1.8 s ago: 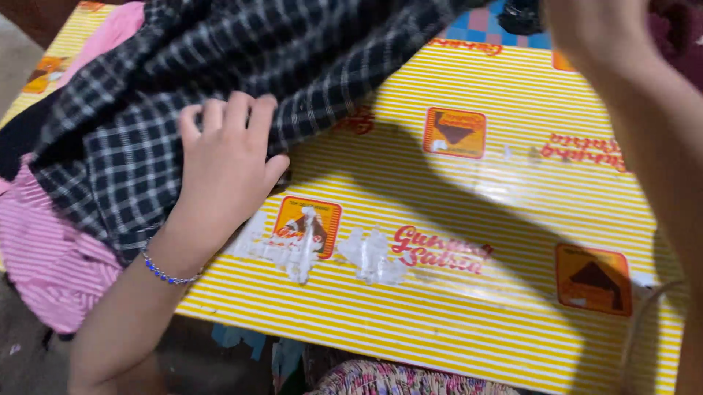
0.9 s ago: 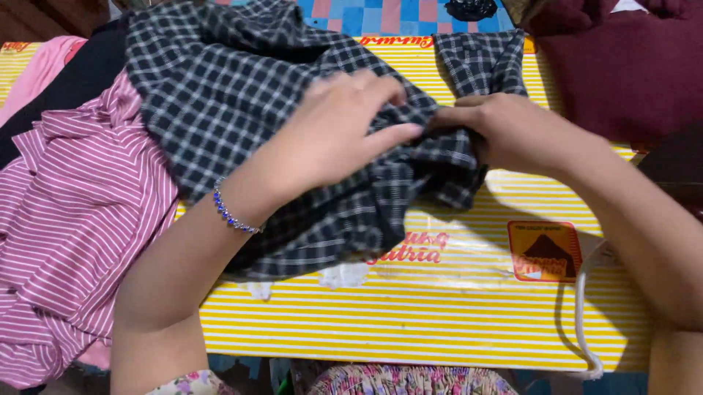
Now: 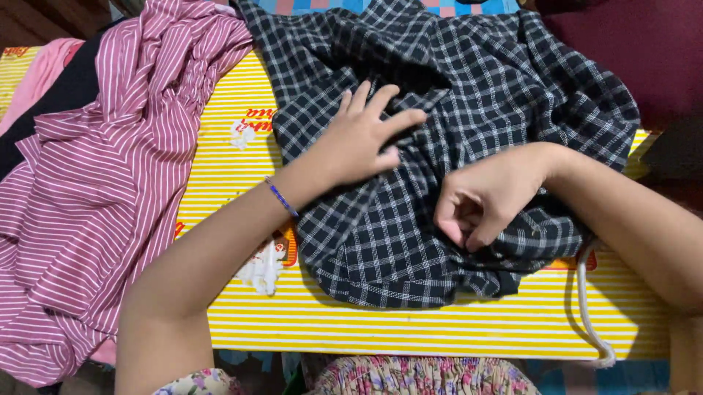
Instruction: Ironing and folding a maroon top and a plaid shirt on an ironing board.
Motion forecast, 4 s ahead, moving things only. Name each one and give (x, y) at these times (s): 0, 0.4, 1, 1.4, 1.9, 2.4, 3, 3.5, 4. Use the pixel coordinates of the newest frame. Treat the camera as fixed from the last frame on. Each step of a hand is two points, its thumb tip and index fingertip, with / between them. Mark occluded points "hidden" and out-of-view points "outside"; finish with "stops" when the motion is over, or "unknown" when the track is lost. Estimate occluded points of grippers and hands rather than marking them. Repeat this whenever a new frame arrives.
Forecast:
black and white plaid shirt: (434, 154) (437, 143) (395, 150) (393, 153) (392, 149) (399, 151) (388, 148) (391, 154) (385, 150)
left hand: (398, 157)/(418, 115) (221, 58)/(230, 36) (348, 106)/(343, 55) (341, 103)/(297, 45) (341, 105)/(297, 46) (345, 106)/(302, 45) (369, 105)/(332, 36) (354, 118)/(286, 71) (355, 112)/(304, 52)
right hand: (473, 258)/(473, 251) (417, 208)/(416, 202) (455, 85)/(491, 68) (482, 9)/(452, 25) outside/(444, 4) unknown

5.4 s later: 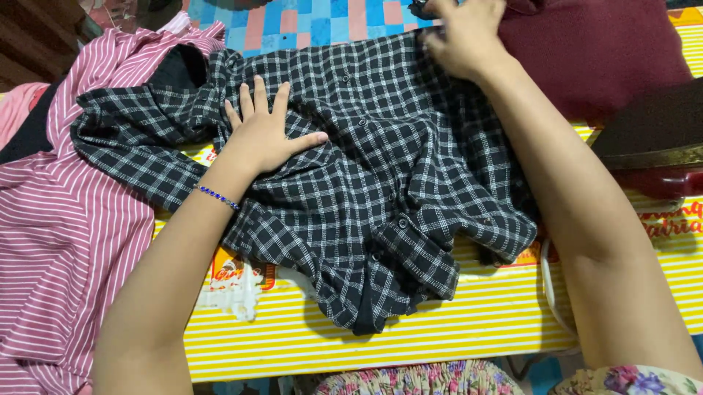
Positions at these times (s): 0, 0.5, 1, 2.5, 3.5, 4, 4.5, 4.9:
black and white plaid shirt: (357, 170) (352, 163) (358, 168) (350, 145) (360, 174) (374, 173) (381, 175) (362, 176)
left hand: (324, 140)/(283, 81) (325, 145)/(289, 87) (354, 233)/(338, 134) (302, 261)/(297, 199) (348, 287)/(344, 243) (354, 202)/(311, 133) (347, 191)/(326, 125) (296, 146)/(280, 99)

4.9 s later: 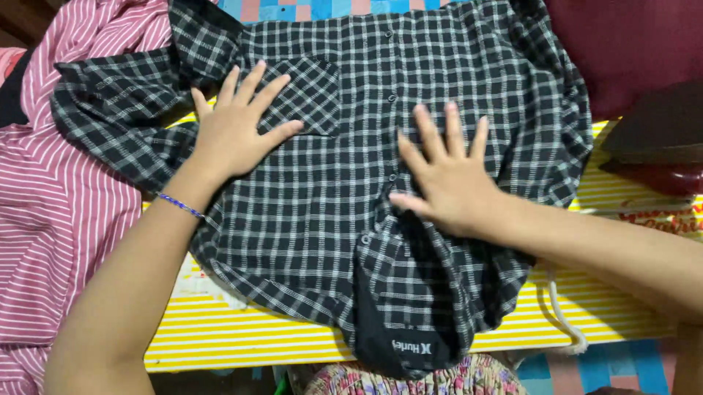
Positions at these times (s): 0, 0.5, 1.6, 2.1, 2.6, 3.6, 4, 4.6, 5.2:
red electric iron: (659, 143) (659, 143) (659, 143) (663, 108) (666, 77) (479, 144) (498, 145) (522, 170) (517, 188)
left hand: (300, 129)/(284, 78) (306, 128)/(281, 78) (310, 135)/(284, 91) (340, 156)/(318, 102) stops
right hand: (393, 199)/(402, 138) (407, 81)/(420, 36) (580, 322)/(550, 284) unknown

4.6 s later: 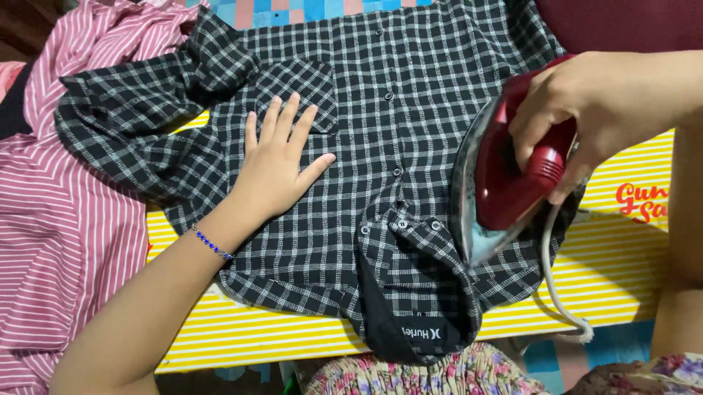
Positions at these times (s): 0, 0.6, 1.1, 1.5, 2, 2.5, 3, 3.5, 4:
black and white plaid shirt: (368, 159) (369, 162) (372, 172) (375, 199) (373, 168) (381, 173) stops
red electric iron: (516, 165) (515, 182) (475, 92) (343, 164) (314, 253) (289, 220) (282, 218) (283, 224) (293, 231)
left hand: (331, 160)/(311, 108) (331, 158)/(311, 107) (325, 162)/(314, 110) (256, 119)/(258, 97) (259, 117)/(257, 90) (257, 119)/(259, 95) stops
right hand: (563, 202)/(529, 173) (575, 227)/(538, 197) (488, 71)/(502, 54) (301, 165)/(299, 136) (335, 279)/(303, 259) (268, 246)/(271, 179) (262, 249)/(280, 180) (268, 254)/(271, 182) (277, 262)/(275, 190)

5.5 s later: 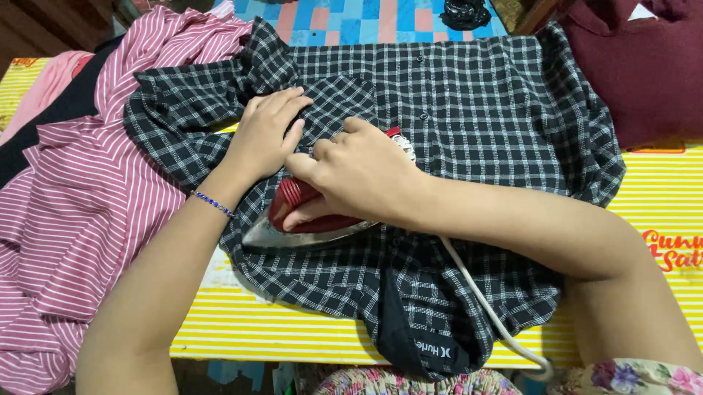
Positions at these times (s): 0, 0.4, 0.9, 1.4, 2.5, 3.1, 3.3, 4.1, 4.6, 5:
red electric iron: (319, 208) (317, 221) (322, 229) (325, 239) (322, 232) (322, 232) (313, 221) (322, 235) (319, 235) (314, 219)
right hand: (293, 231)/(315, 168) (302, 249)/(316, 181) (312, 263)/(313, 191) (322, 273)/(309, 198) (310, 262)/(309, 191) (309, 261)/(312, 190) (296, 249)/(310, 184) (315, 264)/(310, 193) (312, 263)/(311, 194) (293, 249)/(311, 180)

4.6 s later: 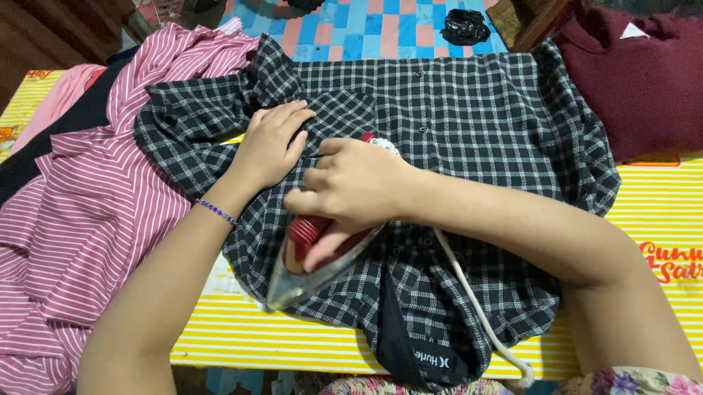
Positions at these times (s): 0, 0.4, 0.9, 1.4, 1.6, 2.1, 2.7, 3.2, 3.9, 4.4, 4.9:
red electric iron: (321, 241) (316, 226) (314, 233) (317, 239) (314, 231) (315, 243) (323, 251) (313, 230) (313, 234) (314, 228) (319, 234)
right hand: (313, 270)/(313, 201) (294, 255)/(313, 188) (298, 262)/(309, 194) (302, 265)/(307, 196) (293, 259)/(315, 193) (307, 274)/(310, 201) (321, 283)/(312, 211) (291, 255)/(314, 192) (300, 266)/(305, 199) (295, 259)/(311, 193) (301, 263)/(308, 199)

